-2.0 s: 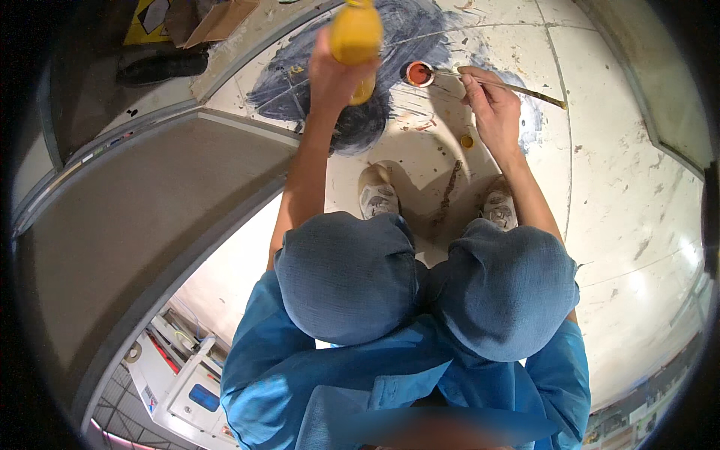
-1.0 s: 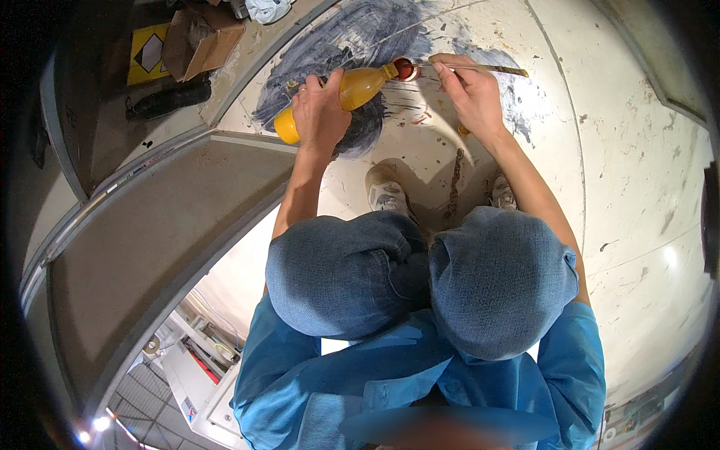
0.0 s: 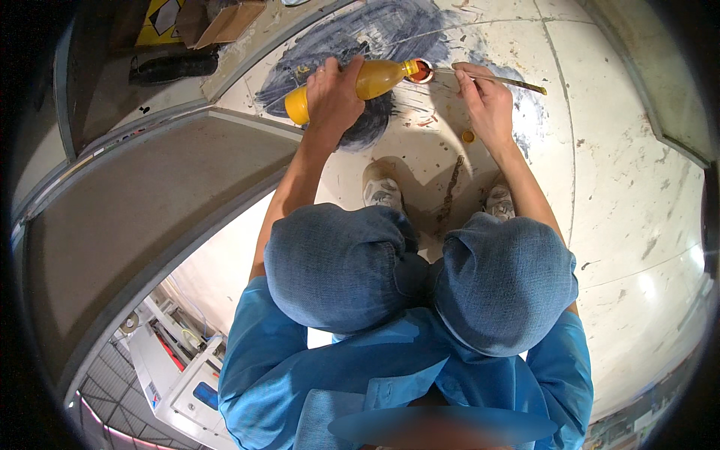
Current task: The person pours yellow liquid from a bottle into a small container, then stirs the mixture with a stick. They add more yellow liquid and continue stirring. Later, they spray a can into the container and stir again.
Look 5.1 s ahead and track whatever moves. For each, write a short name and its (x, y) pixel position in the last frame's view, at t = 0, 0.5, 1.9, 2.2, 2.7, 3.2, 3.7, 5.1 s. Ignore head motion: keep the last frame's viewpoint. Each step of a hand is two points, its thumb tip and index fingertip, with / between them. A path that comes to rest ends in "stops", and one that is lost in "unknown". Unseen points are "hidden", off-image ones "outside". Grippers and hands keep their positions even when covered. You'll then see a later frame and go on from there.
yellow plastic bottle: (353, 85) (352, 86) (352, 86) (353, 86) (363, 87) (367, 86) (347, 56) (301, 22)
long thin stirring stick: (488, 78) (491, 79) (492, 80) (492, 80) (500, 77) (504, 75) (497, 76) (482, 72)
left hand: (355, 92)/(361, 58) (354, 93)/(361, 60) (352, 92)/(360, 60) (352, 93)/(358, 61) (362, 104)/(358, 67) (375, 106)/(359, 65) (374, 70)/(339, 40) (426, 98)/(414, 69)
right hand: (461, 76)/(456, 75) (462, 77)/(458, 74) (463, 78)/(458, 76) (463, 77)/(458, 76) (472, 73)/(466, 70) (476, 71)/(471, 66) (467, 73)/(463, 71) (449, 74)/(446, 77)

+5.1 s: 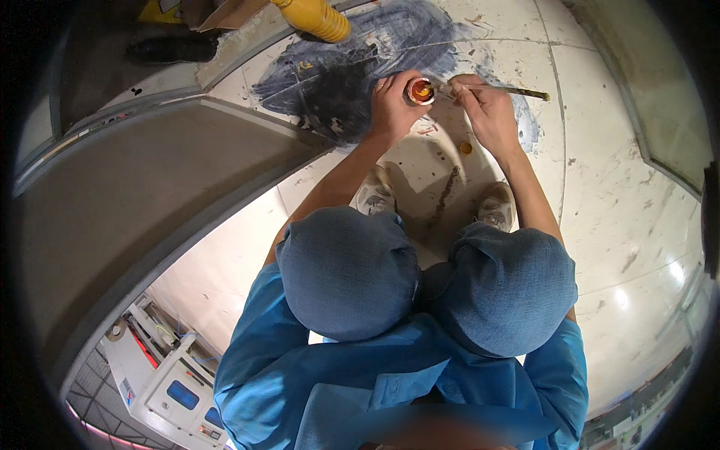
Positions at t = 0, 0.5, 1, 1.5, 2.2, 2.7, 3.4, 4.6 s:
small container of red paint: (420, 92) (430, 98) (433, 102) (433, 105) (435, 106) (435, 106) (436, 108) (454, 102)
long thin stirring stick: (489, 88) (514, 96) (514, 103) (521, 106) (515, 111) (521, 118) (516, 119) (525, 104)
left hand: (428, 107)/(420, 77) (434, 112)/(427, 83) (438, 119)/(432, 89) (437, 120)/(433, 90) (437, 123)/(435, 91) (436, 122)/(433, 91) (439, 124)/(435, 93) (458, 118)/(455, 88)
right hand: (459, 86)/(454, 88) (479, 97)/(469, 98) (481, 99)/(472, 103) (486, 103)/(475, 104) (485, 108)/(475, 113) (486, 110)/(475, 115) (487, 113)/(476, 115) (498, 104)/(488, 106)

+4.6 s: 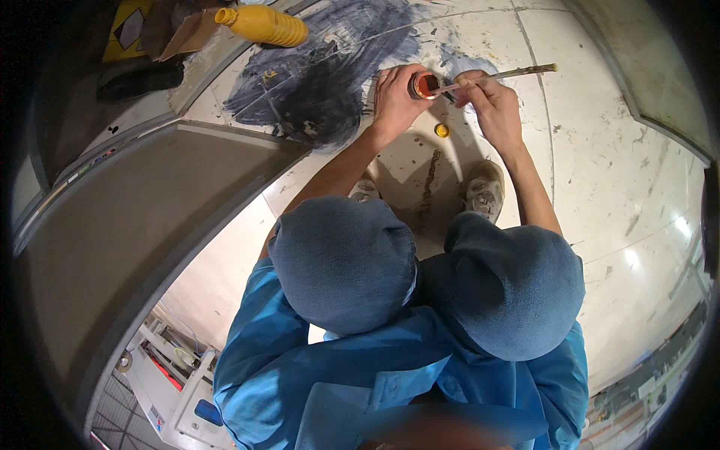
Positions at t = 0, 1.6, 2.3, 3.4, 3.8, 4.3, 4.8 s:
yellow plastic bottle: (267, 26) (267, 26) (266, 25) (278, 19) (279, 21) outside hidden
long thin stirring stick: (493, 77) (464, 68) stops
yellow bottle cap: (441, 130) (274, 48) outside hidden hidden outside hidden
left hand: (431, 101)/(423, 71) (280, 50)/(288, 31) (289, 27)/(245, 36) (290, 24)/(255, 22) (286, 19)/(255, 18) outside unknown
right hand: (467, 80)/(458, 84) (299, 57)/(286, 38) outside (261, 17)/(263, 5) (254, 14)/(253, 6) outside (528, 125)/(526, 115)

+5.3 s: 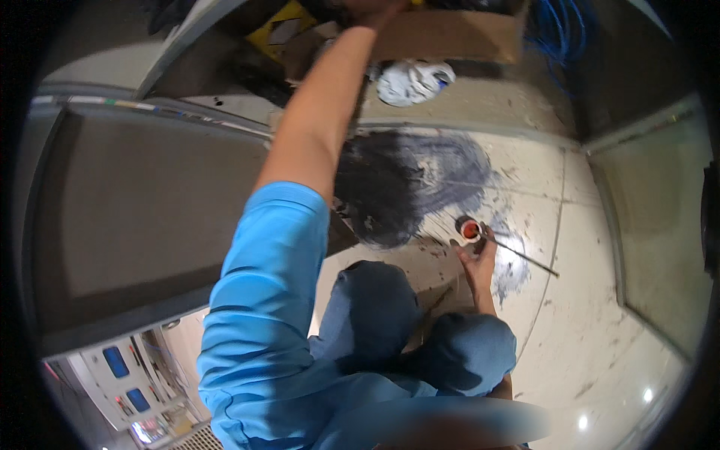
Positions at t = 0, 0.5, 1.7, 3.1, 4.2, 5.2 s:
small container of red paint: (468, 228) (478, 241) hidden hidden hidden hidden
long thin stirring stick: (518, 253) (531, 259) hidden hidden hidden hidden
left hand: outside (410, 79)/(394, 67) unknown

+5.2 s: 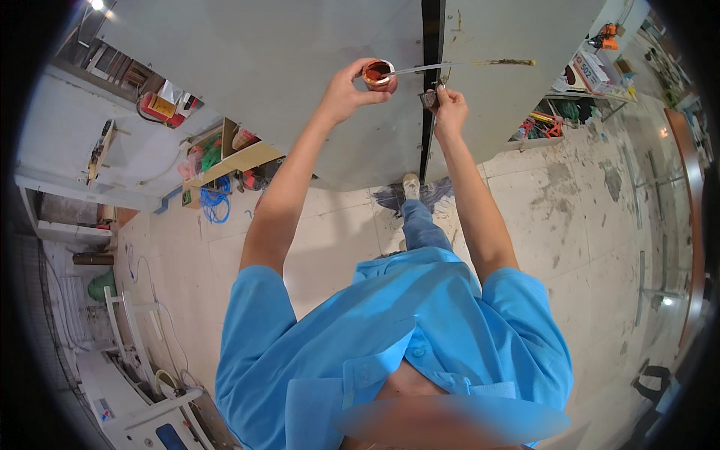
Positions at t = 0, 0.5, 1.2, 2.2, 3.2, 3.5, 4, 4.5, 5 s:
small container of red paint: (379, 77) (374, 67) (418, 113) (612, 154) (651, 131) (659, 129) (661, 121) (669, 127) (628, 138)
long thin stirring stick: (458, 64) (459, 60) (496, 124) (642, 162) (668, 132) (675, 129) (676, 122) (680, 125) (635, 125)
gray metal cabinet door: (506, 62) (509, 54) (485, 36) (485, 36) hidden hidden hidden hidden hidden
small metal padlock: (429, 100) (427, 85) (414, 100) (657, 98) hidden hidden hidden hidden hidden
left hand: (390, 99)/(380, 66) (383, 90)/(373, 58) (414, 141)/(410, 108) (597, 172)/(593, 150) (641, 149)/(635, 134) (650, 145)/(645, 131) (655, 138)/(651, 126) (662, 143)/(657, 131) (620, 156)/(615, 146)
right hand: (441, 85)/(442, 90) (438, 72)/(439, 76) (423, 104)/(431, 98) (691, 229)/(688, 221) unknown

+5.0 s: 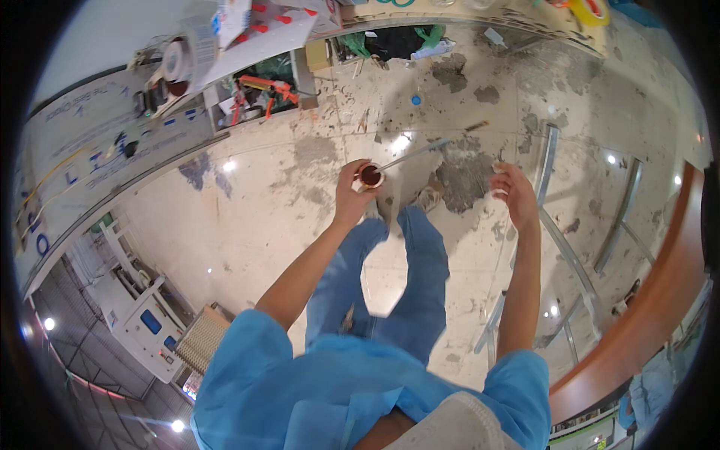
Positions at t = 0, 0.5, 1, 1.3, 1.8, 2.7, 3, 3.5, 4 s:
small container of red paint: (369, 177) (353, 142) (361, 127) stops
long thin stirring stick: (433, 145) (368, 112) (373, 105) stops
spray can: (495, 38) (454, 36) (494, 73) (469, 143) (402, 151) (407, 140) (391, 136) (380, 149) (385, 153)
left hand: (382, 189)/(366, 162) (364, 151)/(352, 137) (373, 129)/(362, 118) (369, 127)/(355, 116) (385, 203)/(387, 193) (391, 200)/(392, 191) (379, 173)/(374, 153) (377, 169)/(377, 150) (378, 170)/(386, 155)
right hand: (514, 169)/(496, 168) (445, 33)/(452, 32) (474, 72)/(496, 59) (452, 143)/(471, 124) (390, 154)/(382, 126) (384, 137)/(369, 123) (367, 145)/(375, 119) (362, 155)/(364, 130) (368, 156)/(364, 131)

